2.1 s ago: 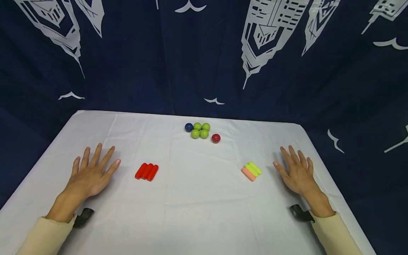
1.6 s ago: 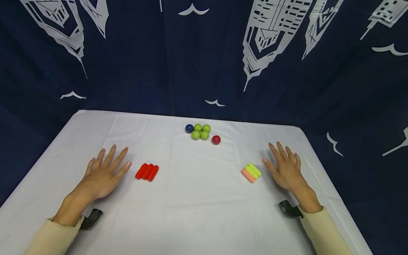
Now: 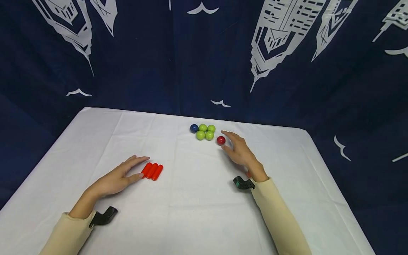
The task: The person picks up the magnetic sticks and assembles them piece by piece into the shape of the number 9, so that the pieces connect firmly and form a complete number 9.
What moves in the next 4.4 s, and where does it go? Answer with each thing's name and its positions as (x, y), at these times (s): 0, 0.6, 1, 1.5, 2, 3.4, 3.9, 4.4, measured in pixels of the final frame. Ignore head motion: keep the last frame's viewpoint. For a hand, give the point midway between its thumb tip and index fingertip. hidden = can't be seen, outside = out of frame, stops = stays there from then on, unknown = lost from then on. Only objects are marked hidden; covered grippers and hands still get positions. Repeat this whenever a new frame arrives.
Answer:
red magnetic ball: (221, 140) (222, 142) (224, 146) (227, 159) stops
red magnetic stick: (147, 169) (147, 169) (146, 169) (146, 169) (146, 166) (168, 152) (196, 149) (211, 157)
left hand: (151, 168) (151, 169) (151, 169) (149, 169) (147, 167) (170, 153) (200, 151) (214, 158)
right hand: (227, 139) (225, 141) (226, 146) (229, 161) stops

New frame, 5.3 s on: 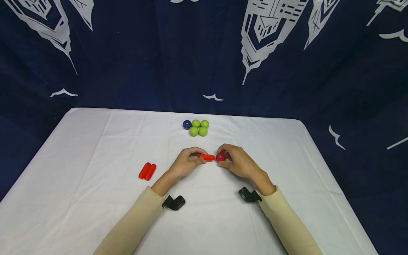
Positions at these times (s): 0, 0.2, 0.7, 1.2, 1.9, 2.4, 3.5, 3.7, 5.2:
green magnetic ball: (194, 131) (194, 131) (194, 131) (194, 131) (194, 131) (194, 131) (195, 136) (195, 137) (199, 147)
left hand: (210, 157) (210, 157) (211, 159) (209, 158) (200, 139) (199, 131) (200, 136) (200, 137) (205, 147)

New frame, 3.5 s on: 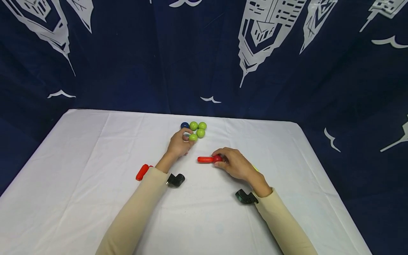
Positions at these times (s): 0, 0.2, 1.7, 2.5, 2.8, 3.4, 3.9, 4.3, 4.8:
green magnetic ball: (193, 137) (193, 139) (197, 149) (193, 158) stops
left hand: (198, 137) (197, 139) (203, 149) (199, 158) (199, 159) (198, 159) (176, 158) (158, 169) (157, 175)

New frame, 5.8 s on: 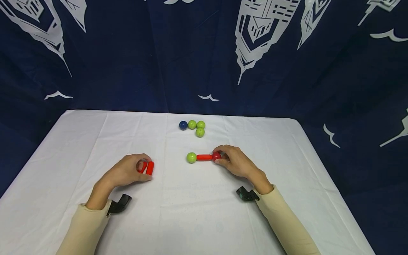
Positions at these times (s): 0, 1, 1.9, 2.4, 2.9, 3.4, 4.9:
red magnetic stick: (150, 169) (175, 168) (190, 169) (191, 169) (191, 169) (189, 168) (187, 169)
left hand: (156, 171) (180, 170) (196, 172) (197, 170) (198, 170) (197, 170) (196, 167)
right hand: (218, 157) (218, 157) (218, 156) (218, 156) (217, 155) (211, 142) (206, 137)

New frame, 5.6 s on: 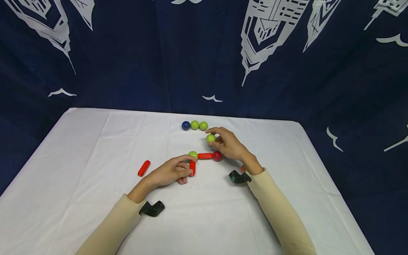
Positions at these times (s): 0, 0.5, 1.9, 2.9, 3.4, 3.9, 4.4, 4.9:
green magnetic ball: (211, 139) (209, 155) (194, 180) (192, 179) stops
right hand: (212, 139) (210, 156) (196, 182) (234, 165) (252, 160) (257, 164) stops

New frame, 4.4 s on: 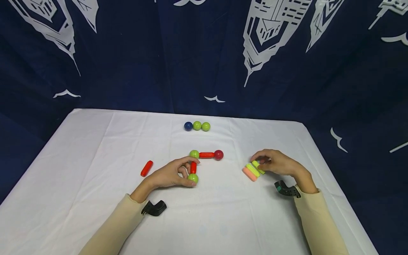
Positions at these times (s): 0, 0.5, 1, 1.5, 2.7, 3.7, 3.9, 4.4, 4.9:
yellow magnetic stick: (258, 166) (261, 162) (256, 158) (248, 160) (220, 175) (207, 180) stops
right hand: (260, 164) (260, 163) (256, 159) (246, 161) (217, 178) (209, 181) (210, 180) (212, 177) (218, 149)

